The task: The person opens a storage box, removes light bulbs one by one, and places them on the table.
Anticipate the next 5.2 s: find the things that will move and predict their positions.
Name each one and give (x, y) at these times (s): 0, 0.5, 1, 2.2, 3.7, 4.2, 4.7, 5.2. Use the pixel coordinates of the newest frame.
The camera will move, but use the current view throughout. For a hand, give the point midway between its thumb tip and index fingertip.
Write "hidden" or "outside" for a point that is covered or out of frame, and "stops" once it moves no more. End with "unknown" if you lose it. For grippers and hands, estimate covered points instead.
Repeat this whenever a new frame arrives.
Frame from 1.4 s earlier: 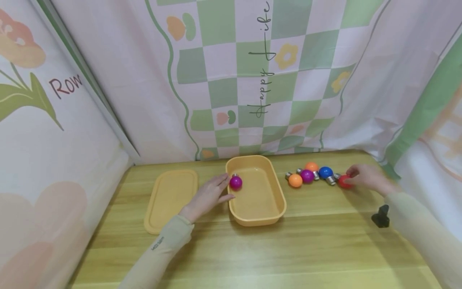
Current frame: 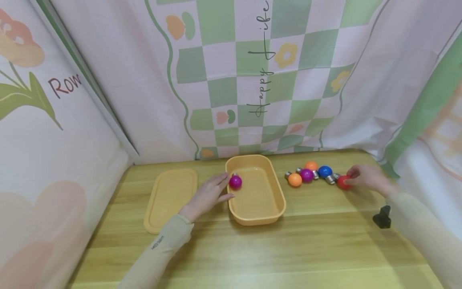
purple light bulb: (235, 182) (235, 182) (235, 182) (235, 182) (235, 183) (236, 182) (244, 180) (264, 172)
right hand: (356, 180) (357, 178) (358, 177) (305, 162) (248, 181) (248, 183) (255, 181) (274, 173)

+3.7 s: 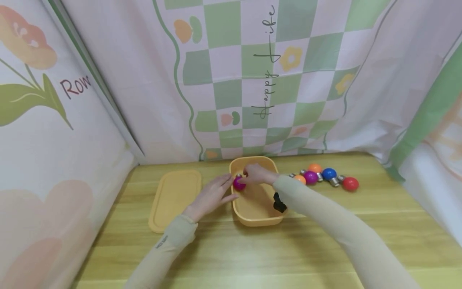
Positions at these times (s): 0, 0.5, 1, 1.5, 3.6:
purple light bulb: (239, 184) (240, 183) (248, 181) (268, 173) hidden
right hand: (252, 182) (252, 184) (259, 182) (278, 174) unknown

